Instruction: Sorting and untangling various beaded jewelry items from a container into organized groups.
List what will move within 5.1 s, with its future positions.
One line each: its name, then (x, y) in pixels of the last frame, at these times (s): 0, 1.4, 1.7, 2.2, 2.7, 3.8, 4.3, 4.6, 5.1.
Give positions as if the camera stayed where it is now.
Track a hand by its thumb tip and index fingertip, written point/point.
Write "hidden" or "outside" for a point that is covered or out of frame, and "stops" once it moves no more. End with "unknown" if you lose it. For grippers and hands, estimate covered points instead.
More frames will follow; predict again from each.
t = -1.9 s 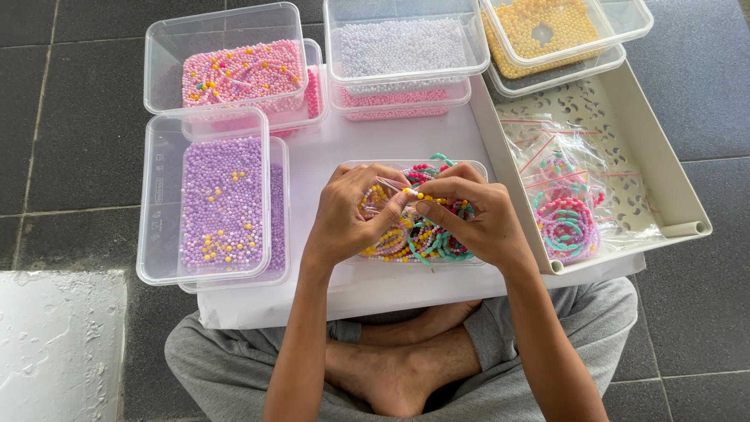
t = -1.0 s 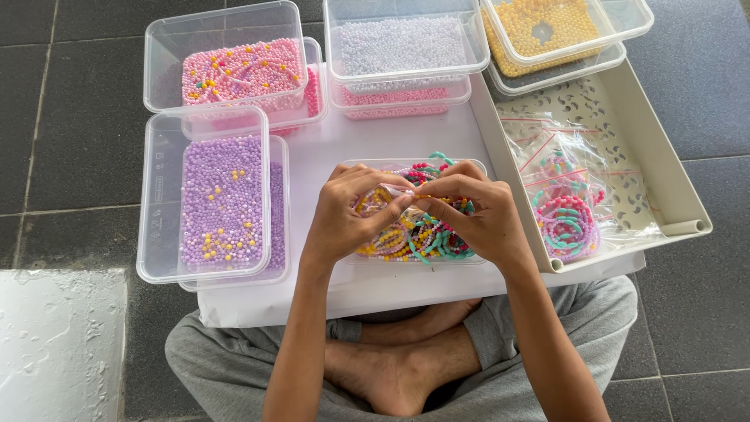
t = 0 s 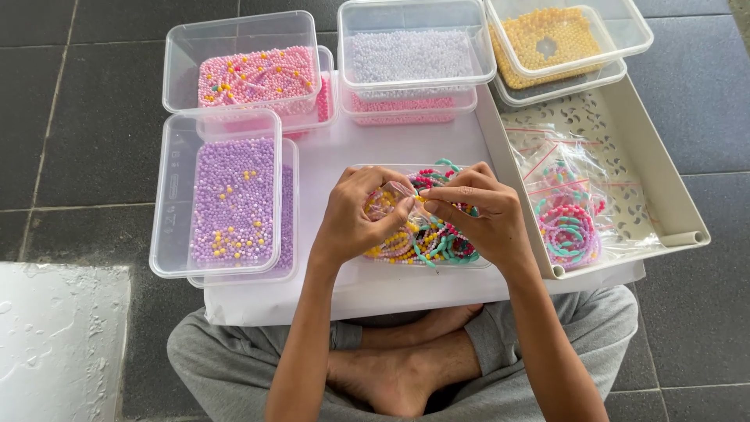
small clear zip bag: (388, 199) (377, 197) (379, 205) (394, 208) (402, 211) (390, 204) (385, 205) (379, 204) (387, 204)
yellow, pink and white bead strand: (418, 199) (412, 181) (406, 174) (415, 170) (419, 190) stops
left hand: (410, 208)/(411, 187) (398, 188)/(393, 177) (393, 184)/(389, 171) (396, 188)/(395, 173) (422, 199)/(419, 183) (421, 204)/(420, 180) (408, 203)/(411, 188) (408, 202)/(410, 188) (416, 205)/(417, 187)
right hand: (430, 206)/(426, 195) (444, 196)/(441, 174) (436, 190)/(427, 173) (458, 192)/(449, 172) (428, 210)/(425, 181) (432, 198)/(427, 184) (430, 208)/(427, 188) (439, 202)/(435, 187) (438, 197)/(433, 185)

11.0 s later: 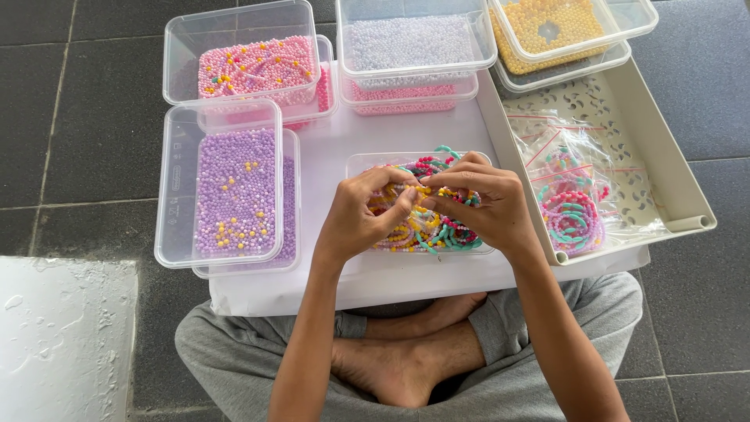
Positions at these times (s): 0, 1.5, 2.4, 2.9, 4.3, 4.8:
small clear zip bag: (389, 196) (393, 194) (403, 196) (405, 200) (404, 190) (371, 165)
yellow, pink and white bead strand: (405, 191) (396, 188) (404, 200) (405, 211) (400, 209) (369, 183)
left hand: (416, 198)/(418, 179) (386, 174)/(394, 161) (406, 171)/(423, 157) (412, 179)/(425, 174) (429, 214)/(396, 143) (412, 183)/(371, 129)
right hand: (428, 200)/(424, 183) (420, 203)/(414, 186) (449, 178)/(439, 166) (447, 195)/(436, 174) (433, 212)/(423, 204) (440, 199)/(432, 175)

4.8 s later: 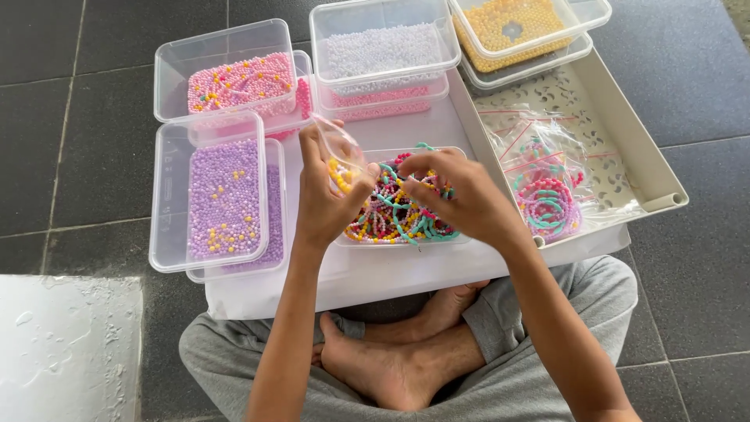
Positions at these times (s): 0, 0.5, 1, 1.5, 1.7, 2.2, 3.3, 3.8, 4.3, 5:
small clear zip bag: (340, 158) (341, 157) (327, 159) (346, 159) (358, 162) (358, 168) (349, 173) (339, 173) (323, 171) (354, 169)
yellow, pink and white bead strand: (340, 176) (337, 174) (343, 177) (345, 178) (353, 181) (353, 185) (347, 182) (339, 182) (325, 180) (350, 179)
turquoise and yellow bead strand: (402, 193) (404, 169) (411, 174) (416, 165) (426, 149) (403, 150) (377, 183) (377, 174) (378, 170) (409, 158)
left hand: (380, 172)/(337, 125) (371, 167)/(335, 115) (336, 144)/(328, 114) (368, 157)/(350, 117) (388, 173)/(363, 125) (392, 180)/(369, 130) (358, 179)/(365, 163) (352, 174)/(350, 159) (336, 160)/(340, 158) (376, 167)/(363, 150)
right hand: (409, 187)/(399, 164) (420, 165)/(409, 146) (424, 167)/(414, 158) (430, 168)/(425, 147) (440, 160)/(440, 132) (409, 155)/(409, 123) (392, 205)/(387, 197) (415, 199)/(426, 198) (430, 175)/(425, 169) (467, 140)/(456, 145)

